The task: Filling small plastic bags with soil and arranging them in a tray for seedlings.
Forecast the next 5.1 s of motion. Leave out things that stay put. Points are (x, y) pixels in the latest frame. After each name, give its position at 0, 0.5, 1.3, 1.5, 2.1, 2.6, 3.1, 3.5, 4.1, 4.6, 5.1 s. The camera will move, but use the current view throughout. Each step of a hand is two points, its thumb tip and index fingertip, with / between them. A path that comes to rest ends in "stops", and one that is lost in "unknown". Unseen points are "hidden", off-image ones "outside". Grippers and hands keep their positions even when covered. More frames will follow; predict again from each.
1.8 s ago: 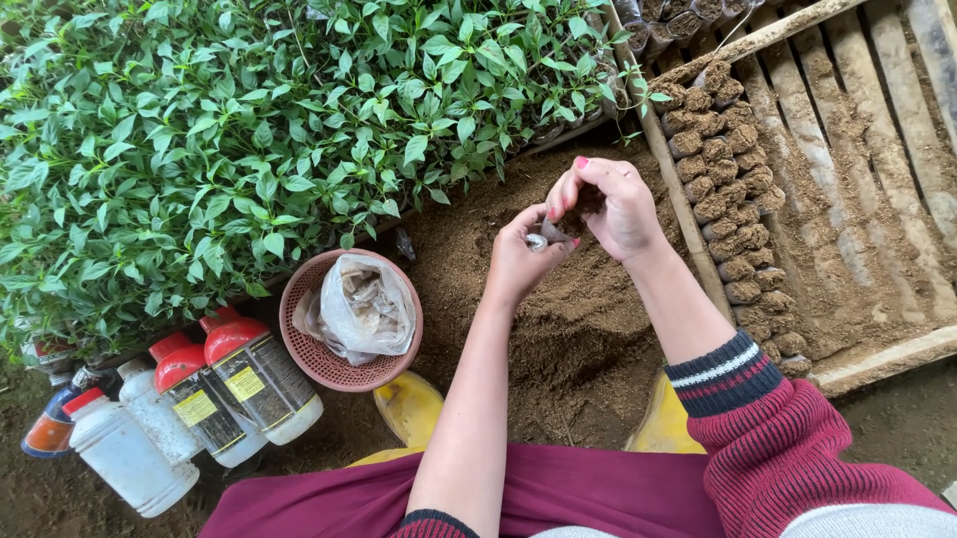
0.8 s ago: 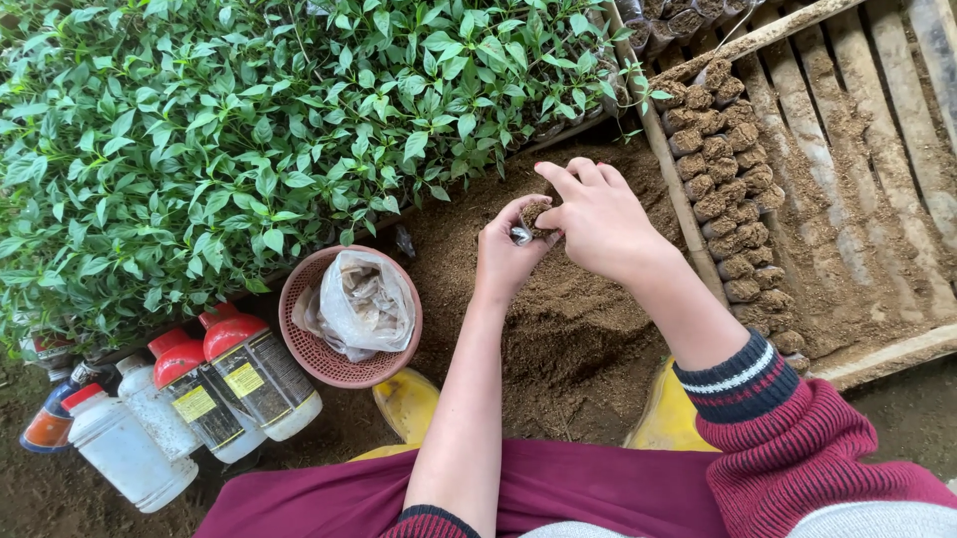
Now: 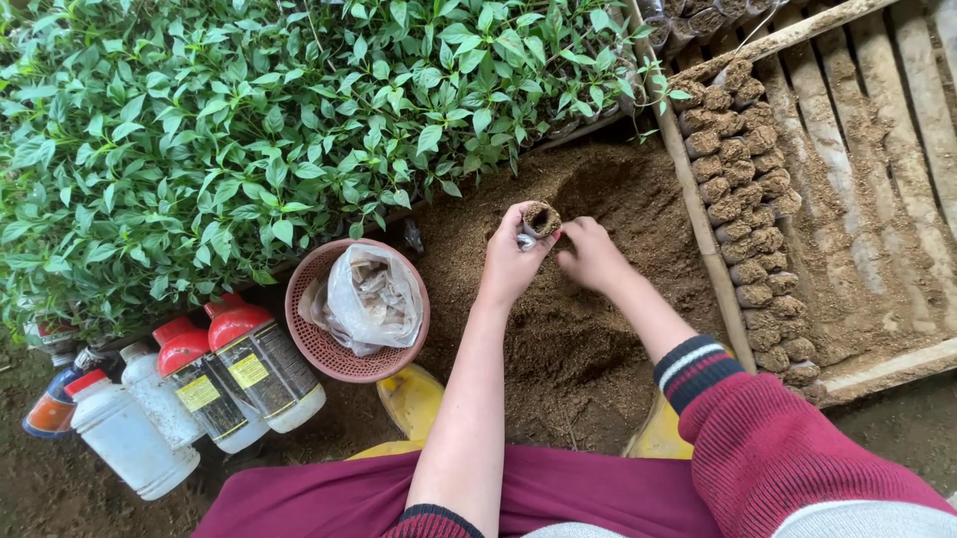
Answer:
small clear plastic seedling bag: (540, 221) (542, 223) (572, 236) (621, 238) (715, 317) (806, 247) (776, 248) (780, 247) (780, 247) hidden hidden
small clear plastic seedling bag: (525, 241) (526, 239) (565, 242) (597, 244) (668, 309) (651, 303) (651, 308) (655, 307) (669, 303) (608, 257) (599, 261)
left hand: (556, 236)/(543, 205) (555, 240)/(546, 208) (590, 256)/(584, 234) (615, 263)/(630, 224) (681, 332)/(684, 257) (682, 304)/(685, 275) (682, 305)/(691, 291) (687, 308)/(694, 286) (649, 245)/(703, 273) (603, 331)/(559, 260) (615, 381)/(664, 305)
right hand: (564, 258)/(560, 236) (586, 234)/(577, 223) (622, 262)/(571, 190) (690, 250)/(621, 170) (714, 332)/(701, 294) (798, 261)/(801, 241) (765, 264)/(773, 232) (783, 262)/(793, 223) (687, 317)/(698, 292) (618, 263)/(617, 254) (577, 273)/(578, 267)

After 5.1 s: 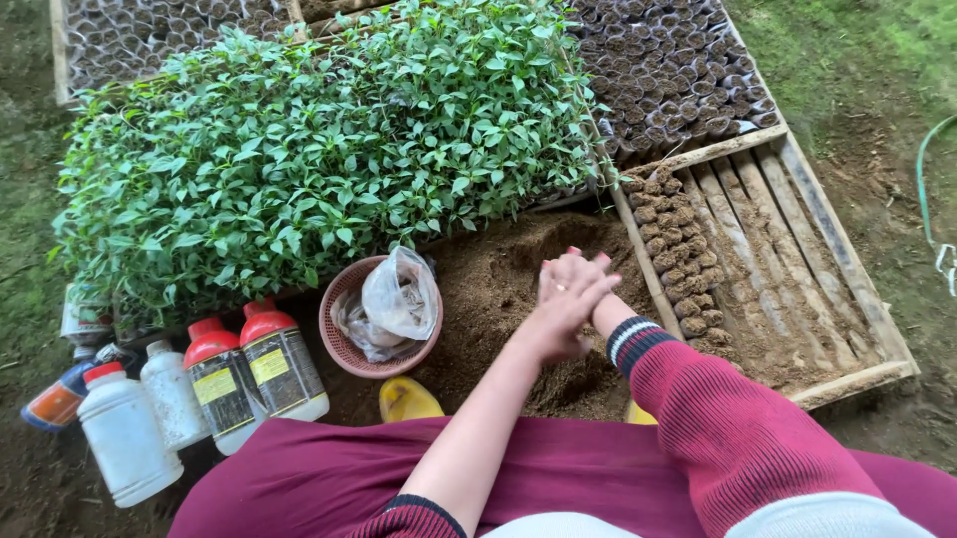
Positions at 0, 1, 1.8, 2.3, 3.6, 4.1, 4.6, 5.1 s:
small clear plastic seedling bag: (571, 274) (559, 279) (560, 269) (555, 263) (523, 240) (533, 245) (536, 253) (539, 264)
left hand: (586, 339)/(617, 271) (575, 287)/(578, 265) (546, 262)/(547, 254) (538, 265)/(546, 262) (517, 249)/(533, 242) (525, 248)/(535, 244) (522, 259)/(536, 254) (530, 271)/(540, 255)
right hand: (555, 290)/(555, 287) (574, 293)/(575, 289) (575, 275)/(571, 264) (558, 268)/(563, 262) (515, 310)/(520, 280) (547, 259)/(551, 259) (546, 259)/(548, 260) (557, 231)/(559, 243)

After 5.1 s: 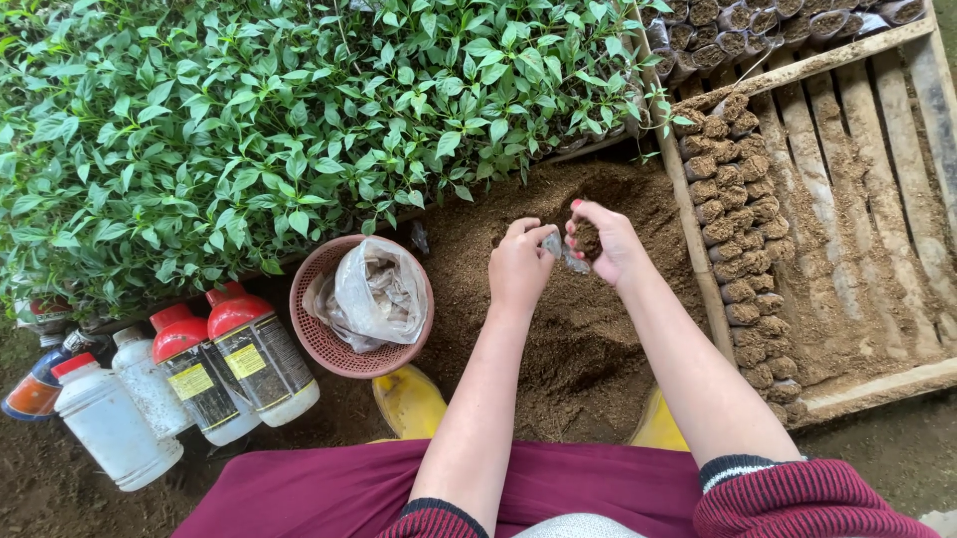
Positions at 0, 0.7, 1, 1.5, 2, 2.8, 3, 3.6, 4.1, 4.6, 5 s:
small clear plastic seedling bag: (552, 244) (555, 249) (557, 249) (556, 247) (553, 250) (554, 240) (559, 239) (556, 241) (544, 236) (533, 239) (548, 243)
left hand: (539, 253)/(553, 232) (553, 262)/(556, 246) (552, 263)/(557, 245) (550, 259)/(558, 244) (552, 262)/(559, 247) (555, 255)/(559, 226) (558, 254)/(566, 226) (561, 258)/(567, 218) (555, 250)/(554, 223) (544, 252)/(538, 228) (548, 253)/(552, 234)
right hand: (577, 202)/(579, 217) (605, 178)/(606, 222) (600, 179)/(600, 225) (600, 180)/(590, 224) (595, 188)/(577, 228) (570, 239)/(568, 215) (570, 244)/(571, 223) (565, 249)/(566, 225) (574, 232)/(565, 214) (540, 289)/(540, 268) (566, 248)/(568, 250)

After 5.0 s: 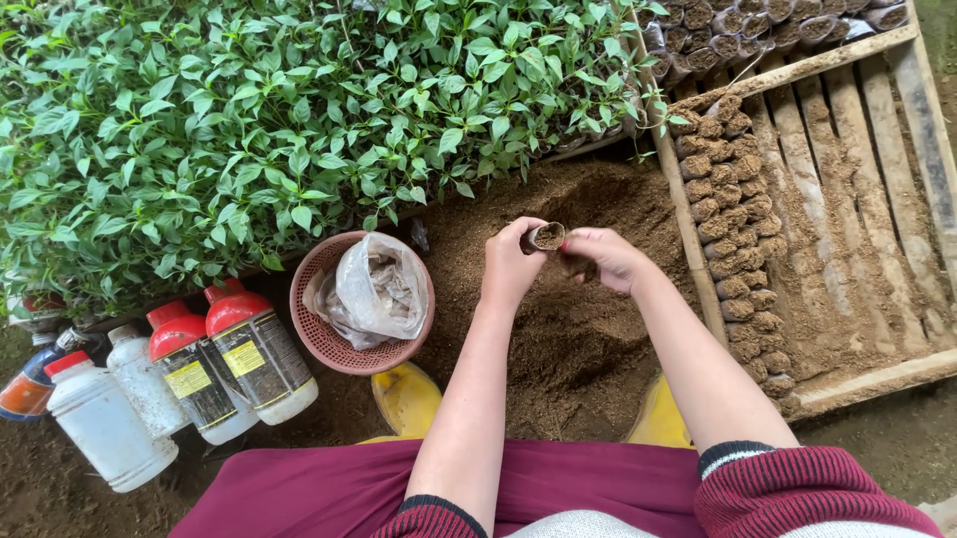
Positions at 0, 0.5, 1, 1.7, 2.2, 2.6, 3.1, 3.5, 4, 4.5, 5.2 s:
small clear plastic seedling bag: (544, 238) (555, 240) (562, 239) (564, 239) (563, 231) (555, 230) (547, 229) (529, 230) (536, 234) (548, 231) (547, 238)
left hand: (544, 248)/(548, 229) (565, 252)/(569, 231) (564, 258)/(569, 230) (569, 259)/(570, 230) (570, 250)/(563, 218) (567, 248)/(559, 213) (555, 250)/(544, 214) (535, 249)/(527, 211) (544, 251)/(536, 216) (556, 249)/(547, 214) (565, 249)/(558, 220)
right hand: (561, 243)/(563, 246) (551, 249)/(569, 235) (585, 206)/(596, 211) (604, 170)/(601, 225) (574, 213)/(581, 191) (558, 230)/(570, 210) (570, 228)/(569, 212) (537, 277)/(533, 255) (578, 254)/(570, 240) (602, 247)/(562, 182) (589, 266)/(552, 197)

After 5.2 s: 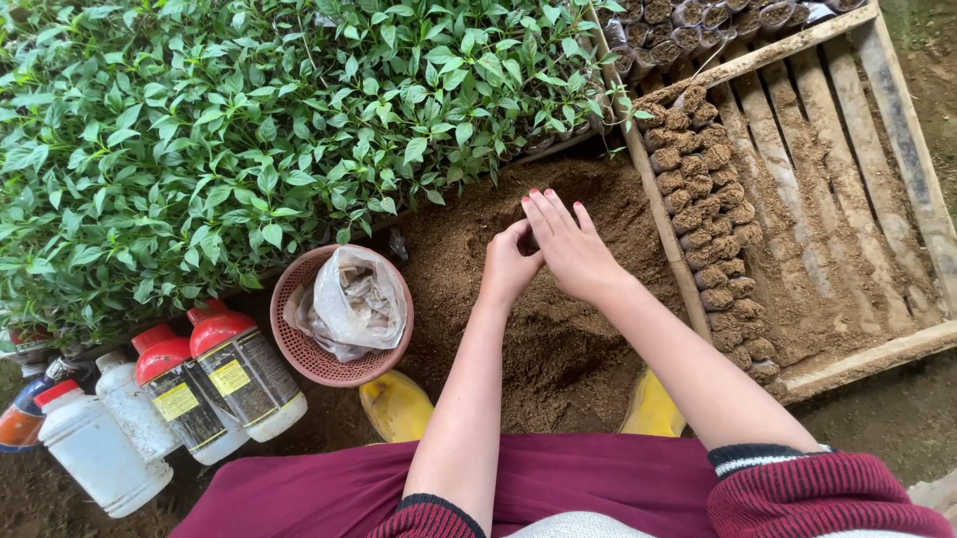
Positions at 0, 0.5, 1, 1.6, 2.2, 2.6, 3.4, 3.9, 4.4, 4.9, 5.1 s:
small clear plastic seedling bag: (529, 241) (596, 241) (790, 258) (723, 272) (725, 282) hidden hidden hidden hidden hidden hidden
small clear plastic seedling bag: (561, 261) (561, 261) (561, 261) (561, 261) (561, 261) (561, 261) (556, 245) (542, 248) (527, 242) (537, 243) (539, 247)
left hand: (548, 250)/(539, 222) (607, 264)/(606, 206) (626, 306)/(653, 294) (620, 331)/(635, 319) (591, 319)/(603, 305) (528, 270)/(531, 251) (537, 256)/(536, 246) (530, 250)/(525, 237) (520, 246)/(527, 245) (527, 252)/(536, 239) (531, 256)/(543, 245)
right hand: (572, 266)/(530, 200) (624, 260)/(598, 218) (803, 282)/(796, 242) (729, 287)/(731, 253) (747, 287)/(746, 263) (715, 252)/(704, 236) (569, 260)/(569, 254) (552, 262)/(557, 255) (536, 274)/(556, 241) (569, 237)/(563, 249) (585, 195)/(574, 218)

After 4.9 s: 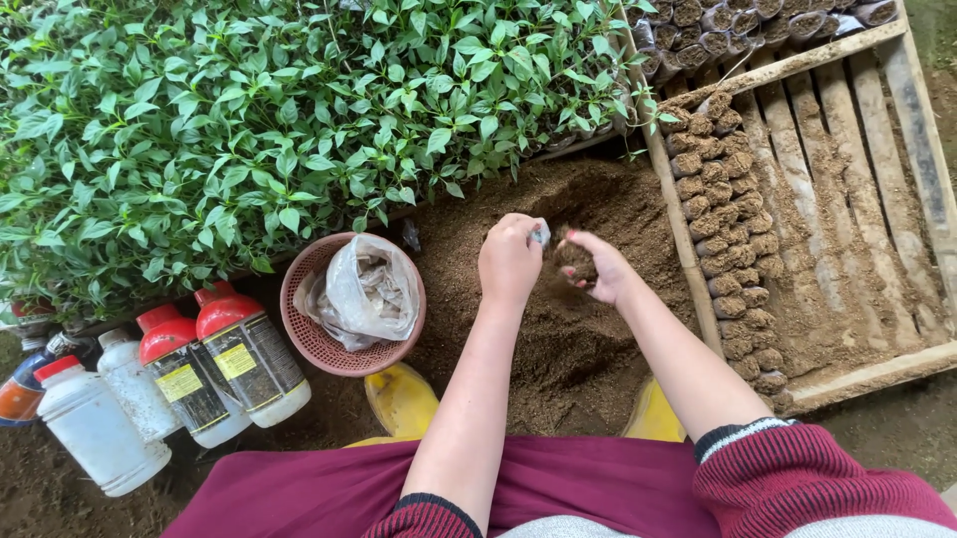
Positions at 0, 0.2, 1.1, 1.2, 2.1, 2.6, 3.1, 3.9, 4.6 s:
left hand: (530, 242)/(540, 229) (533, 246)/(546, 236) (545, 249)/(547, 238) (547, 249)/(549, 237) (554, 247)/(553, 231) (551, 245)/(556, 224) (544, 252)/(552, 204) (562, 249)/(554, 216) (554, 256)/(552, 228)
right hand: (572, 230)/(566, 242) (591, 188)/(579, 210) (594, 164)/(576, 195) (593, 166)/(575, 198) (579, 190)/(559, 219) (556, 232)/(549, 218) (559, 233)/(567, 202) (545, 278)/(551, 263) (601, 147)/(586, 178)

